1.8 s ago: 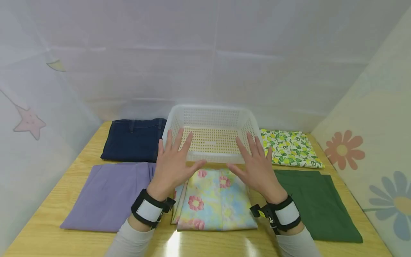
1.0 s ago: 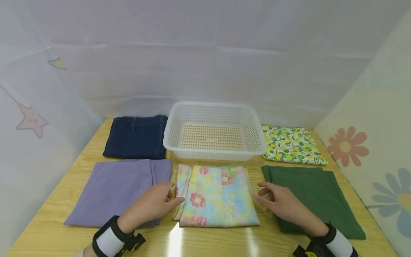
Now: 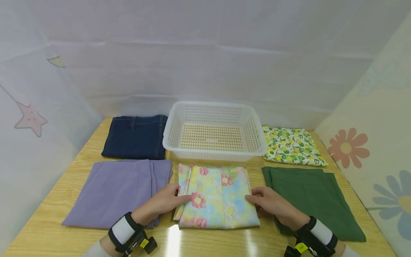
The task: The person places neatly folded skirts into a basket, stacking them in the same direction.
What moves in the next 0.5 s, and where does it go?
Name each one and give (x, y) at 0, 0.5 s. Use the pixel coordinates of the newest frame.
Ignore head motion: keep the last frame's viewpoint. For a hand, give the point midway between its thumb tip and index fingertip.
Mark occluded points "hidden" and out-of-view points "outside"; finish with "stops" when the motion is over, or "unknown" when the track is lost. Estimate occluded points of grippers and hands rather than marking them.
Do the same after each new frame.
right hand: (249, 198) (245, 186)

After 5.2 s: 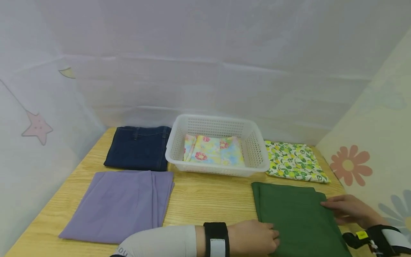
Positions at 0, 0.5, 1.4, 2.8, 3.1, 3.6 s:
dark green folded skirt: (297, 219) (261, 220) (229, 222) (230, 225) (230, 226) (236, 211)
left hand: (279, 254) (239, 253) (202, 237) (207, 216) (207, 221) (208, 201)
right hand: (327, 207) (291, 205) (261, 204) (253, 221) (254, 222) (264, 201)

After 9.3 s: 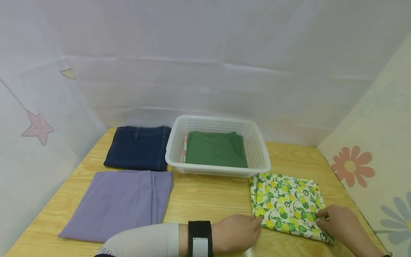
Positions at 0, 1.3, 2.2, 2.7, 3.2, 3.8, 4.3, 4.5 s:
lemon print folded skirt: (288, 205) (230, 212) (218, 212) (218, 213) (218, 212) (219, 213) (227, 220) (231, 217)
left hand: (263, 231) outside (184, 219) (185, 205) (194, 210) (198, 208) (201, 214) (200, 214)

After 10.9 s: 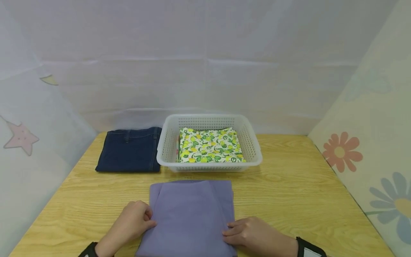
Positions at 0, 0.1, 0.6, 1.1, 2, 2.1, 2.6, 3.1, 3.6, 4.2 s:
purple folded skirt: (189, 219) (196, 219) (216, 219) (218, 219) (219, 219) (218, 219) (219, 218) (220, 218) (221, 219) (226, 210)
left hand: (156, 227) (162, 226) (183, 226) (177, 218) (182, 211) (186, 214) (195, 216) (199, 208) (200, 210) (198, 198)
right hand: (229, 247) (235, 247) (256, 245) (267, 223) (262, 213) (257, 214) (251, 212) (249, 213) (251, 213) (260, 200)

